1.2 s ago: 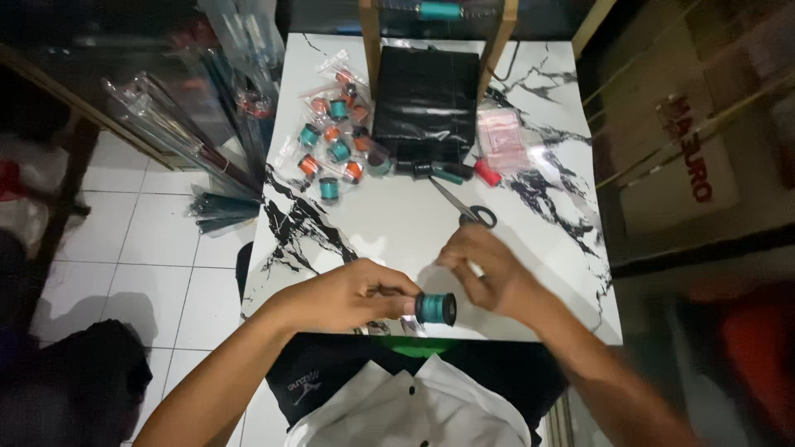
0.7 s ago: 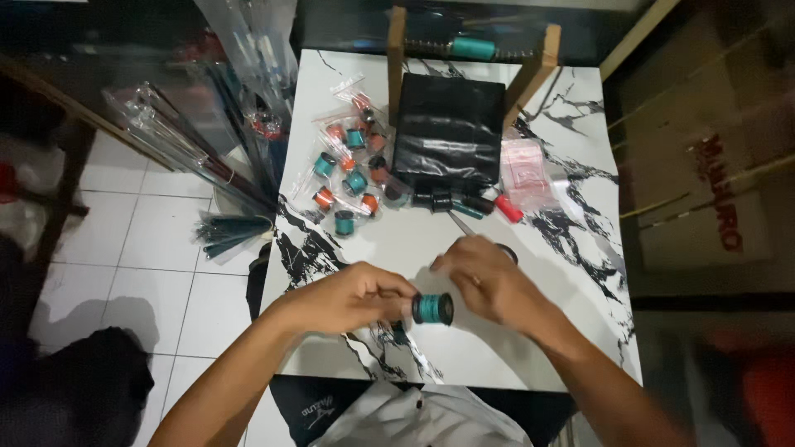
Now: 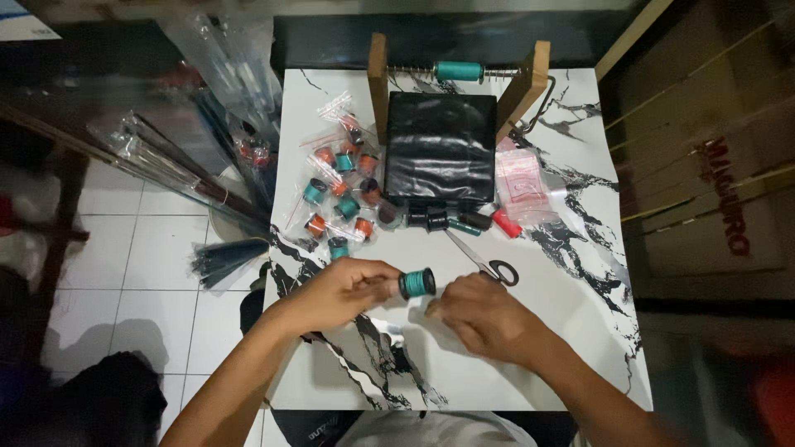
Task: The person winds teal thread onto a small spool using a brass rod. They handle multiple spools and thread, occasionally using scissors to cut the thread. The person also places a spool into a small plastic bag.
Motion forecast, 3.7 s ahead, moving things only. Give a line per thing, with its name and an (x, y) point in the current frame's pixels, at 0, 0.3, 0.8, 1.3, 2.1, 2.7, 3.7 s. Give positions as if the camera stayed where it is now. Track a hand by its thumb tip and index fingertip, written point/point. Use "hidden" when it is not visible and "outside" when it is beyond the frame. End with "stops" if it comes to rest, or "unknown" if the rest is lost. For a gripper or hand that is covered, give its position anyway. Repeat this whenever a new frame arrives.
small black spool with teal thread: (417, 283) (434, 325) (435, 330) (440, 327) (421, 294) (426, 344) (435, 306)
left hand: (396, 292)/(408, 287) (410, 323)/(424, 323) (409, 326)/(420, 329) (409, 326)/(423, 326) (395, 299)/(406, 298) (399, 339)/(411, 341) (410, 304)/(418, 314)
right hand: (440, 315)/(437, 320) (464, 286)/(452, 281) (459, 284)/(454, 281) (458, 285)/(450, 282) (445, 348)/(436, 350) (459, 304)/(442, 301) (457, 294)/(445, 296)

